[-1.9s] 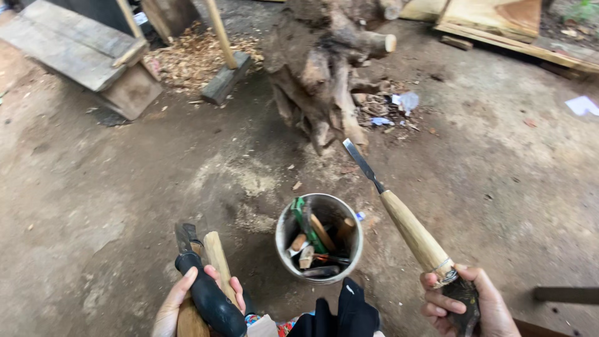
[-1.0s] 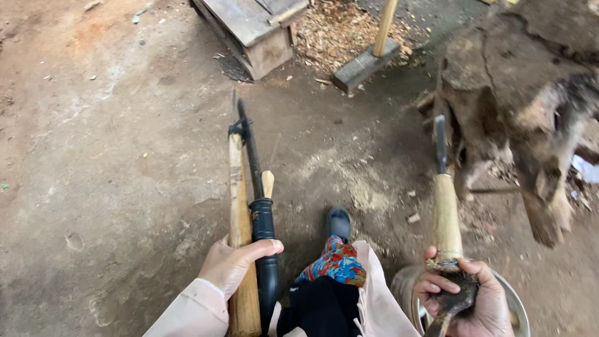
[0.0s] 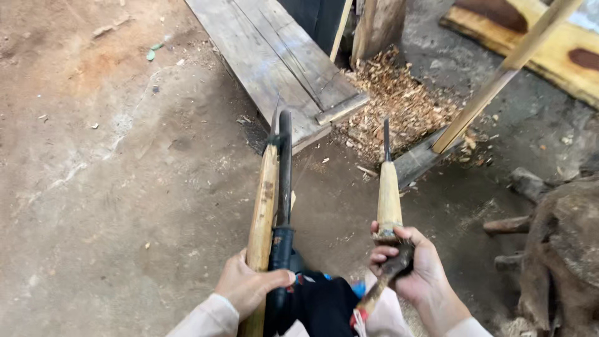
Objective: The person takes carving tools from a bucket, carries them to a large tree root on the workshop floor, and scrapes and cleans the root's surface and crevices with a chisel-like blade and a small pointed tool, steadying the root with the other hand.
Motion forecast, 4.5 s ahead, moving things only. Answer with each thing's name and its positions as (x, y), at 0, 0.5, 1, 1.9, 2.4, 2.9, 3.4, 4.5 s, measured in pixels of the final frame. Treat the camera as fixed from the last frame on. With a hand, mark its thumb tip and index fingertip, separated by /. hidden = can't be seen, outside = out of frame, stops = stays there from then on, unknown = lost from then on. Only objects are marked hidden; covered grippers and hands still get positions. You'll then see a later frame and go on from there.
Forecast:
long wooden-handled blade with black binding: (264, 211) (257, 112) (277, 85) (284, 96) (286, 97) (288, 111) (286, 88) (356, 283)
black-handled machete: (283, 227) (271, 112) (286, 89) (293, 97) (291, 101) (292, 117) (287, 104) hidden
small pointed tool with long pale handle: (293, 198) hidden hidden (300, 81) (326, 115) (320, 139) (333, 173) outside
chisel with thick pale wooden handle: (387, 187) (338, 117) (324, 114) (305, 124) (305, 124) (305, 124) (305, 124) hidden
paintbrush with red-tipped handle: (388, 273) (333, 157) (302, 138) (320, 128) (320, 128) (320, 128) (320, 128) hidden
left hand: (288, 277)/(278, 264) (271, 150)/(262, 145) (282, 113)/(275, 108) (292, 110)/(290, 110) (286, 118)/(283, 113) (285, 130)/(279, 123) (257, 120)/(249, 112) (336, 287)/(332, 277)
right hand: (396, 227)/(377, 223) (335, 134)/(326, 138) (311, 123)/(312, 126) (310, 110)/(310, 118) (324, 114)/(323, 117) (317, 142)/(318, 146) (323, 180)/(323, 184) outside

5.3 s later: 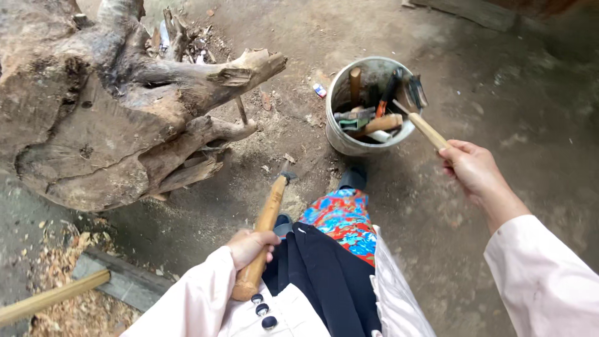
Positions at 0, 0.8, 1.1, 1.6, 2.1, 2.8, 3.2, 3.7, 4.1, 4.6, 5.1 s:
long wooden-handled blade with black binding: (266, 225) (298, 203) (287, 205) (277, 203) (280, 202) (282, 196) (274, 202) (284, 199) (288, 192) (285, 195) (293, 194)
small pointed tool with long pale handle: (429, 133) (371, 97) (357, 98) (357, 98) (372, 76) (369, 82) stops
claw hammer: (354, 115) (354, 115) (354, 115) (353, 124) (371, 81) stops
green rectangular metal tube: (354, 124) (354, 124) (354, 124) (352, 128) (375, 82) (371, 90) stops
tool with round orange-brown wooden handle: (382, 124) (382, 124) (382, 124) (382, 124) (382, 124) (382, 124) (382, 124) (382, 124) (382, 124) (369, 126) (359, 117)
white plastic pipe: (379, 136) (379, 136) (379, 136) (379, 136) (379, 136) (379, 136) (379, 136) (379, 136) (379, 136) (379, 136) (361, 129)
small pointed tool with short wooden handle: hidden hidden hidden hidden (340, 136) (340, 136) (336, 135) (372, 133) (372, 117) (373, 75) (373, 75)
left hand: (278, 240)/(270, 248) (312, 218)/(307, 223) (300, 223)/(295, 228) (286, 223)/(280, 228) (289, 226)/(282, 229) (291, 224)/(284, 226) (282, 237)/(277, 237) (291, 231)/(285, 231) (295, 221)/(288, 222) (291, 226)/(284, 226) (296, 226)/(289, 227)
right hand: (440, 150)/(436, 145) (379, 101)/(378, 105) (380, 109)/(379, 109) (354, 123)/(351, 132) (400, 77)/(381, 96) (354, 132)/(349, 132) (335, 140)/(334, 139) (385, 156)/(391, 160) (385, 156)/(387, 156) (386, 138)/(385, 139) (361, 139)/(355, 139)

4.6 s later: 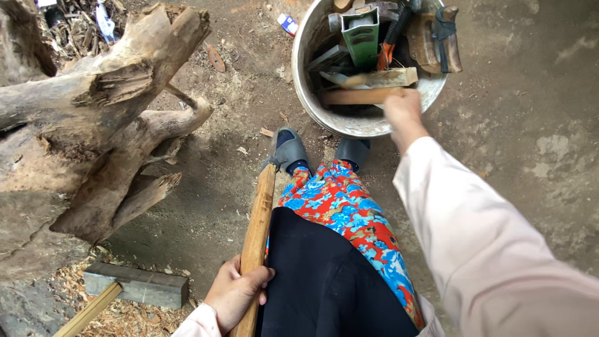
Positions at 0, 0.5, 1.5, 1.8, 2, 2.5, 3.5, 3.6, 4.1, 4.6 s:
long wooden-handled blade with black binding: (258, 225) (268, 223) (259, 200) (260, 207) (260, 206) (260, 206) (258, 199) (257, 199) stops
hand saw with black-wrapped wooden grip: (436, 40) (436, 40) (436, 40) (436, 40) (436, 40) (428, 47) (415, 85) (418, 82) (480, 153) (446, 103)
tool with round orange-brown wooden handle: (365, 96) (338, 108) stops
white plastic pipe: (337, 80) (355, 87) (354, 97) (338, 99) (346, 101) stops
rough flat wooden stick: (386, 78) (386, 78) (372, 84) (353, 91) (366, 100) stops
left hand: (271, 273)/(264, 271) (279, 274)/(271, 271) (272, 260)/(263, 257) (276, 263)/(266, 262) (275, 261)/(266, 260) (274, 260)/(266, 258) (274, 251)/(267, 251) (272, 253)/(266, 252) (267, 254)/(262, 254) (271, 247)/(262, 246)
right hand: (393, 92)/(392, 90) (356, 99)/(348, 98) (385, 100)/(397, 77) (359, 120)/(362, 113) (369, 108)/(368, 104) (422, 73)/(441, 51) (396, 117)/(415, 98) (397, 117)/(418, 98) (443, 178)/(466, 155) (452, 129)/(466, 101)

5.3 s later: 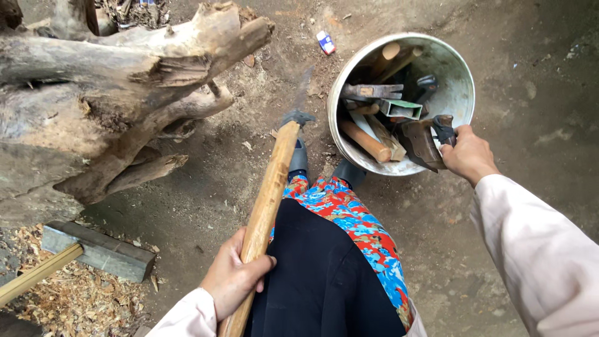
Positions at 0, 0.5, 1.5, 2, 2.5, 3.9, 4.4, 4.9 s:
long wooden-handled blade with black binding: (270, 197) (272, 181) (296, 173) (295, 181) (292, 183) (285, 182) (265, 179) (223, 179)
black wire brush: hidden hidden (400, 81) (400, 81) (396, 82) (416, 68) (505, 38) (568, 160)
hand saw with black-wrapped wooden grip: (431, 140) (433, 111) stops
black and orange handled tool: (423, 91) (423, 91) (423, 118) (416, 102) (422, 92) stops
dirty white bucket: (402, 104) (402, 104) (395, 104) (392, 107) (388, 94) stops
left hand: (274, 260)/(268, 242) (276, 249)/(272, 228) (319, 241)/(308, 228) (320, 247)/(307, 229) (315, 265)/(299, 240) (302, 266)/(288, 237) (277, 264)/(267, 239) (239, 276)/(231, 254)
right hand: (442, 148)/(457, 134) (458, 102)/(470, 87) (410, 102)/(405, 106) (406, 94)/(412, 86) (391, 84)/(390, 90) (425, 72)/(438, 56) (563, 30)/(563, 28) outside

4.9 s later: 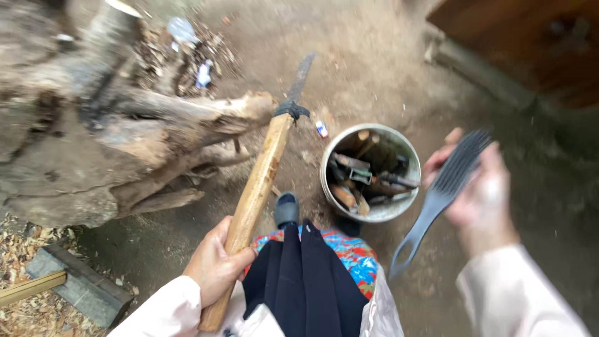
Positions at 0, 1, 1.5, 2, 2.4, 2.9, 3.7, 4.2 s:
long wooden-handled blade with black binding: (259, 187) (122, 310) outside outside outside outside outside outside
black wire brush: (445, 192) (283, 234) outside outside outside (146, 40) (29, 119) (79, 117)
left hand: (257, 251)/(252, 239) outside outside outside outside outside outside outside
right hand: (496, 138)/(454, 138) (307, 257)/(308, 257) (47, 205)/(45, 217) (7, 190)/(34, 193) outside/(5, 114) (161, 74)/(179, 76) (59, 159)/(51, 135) (94, 165)/(99, 145)

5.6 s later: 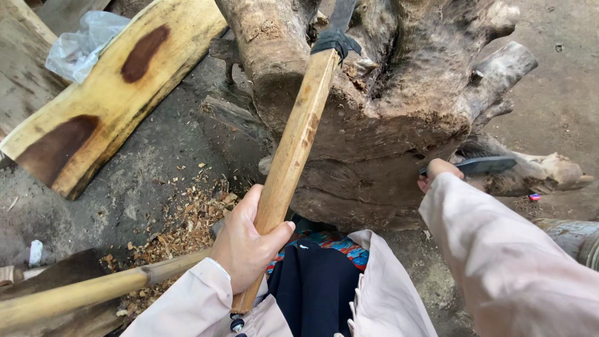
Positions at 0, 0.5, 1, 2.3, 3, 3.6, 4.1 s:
long wooden-handled blade with black binding: (296, 136) (329, 135) (388, 95) (497, 98) (526, 181) (490, 210) (487, 199)
left hand: (290, 224)/(281, 207) (337, 221)/(323, 210) (399, 181)/(380, 162) (359, 185)/(348, 177) (287, 93)/(276, 56) (283, 104)/(282, 64) (280, 102)/(281, 64)
right hand: (440, 163)/(438, 167) (450, 161)/(473, 157) (390, 115)/(383, 97) (500, 117)/(500, 136) (568, 208)/(595, 244) (526, 253)/(525, 259) (519, 243)/(535, 256)

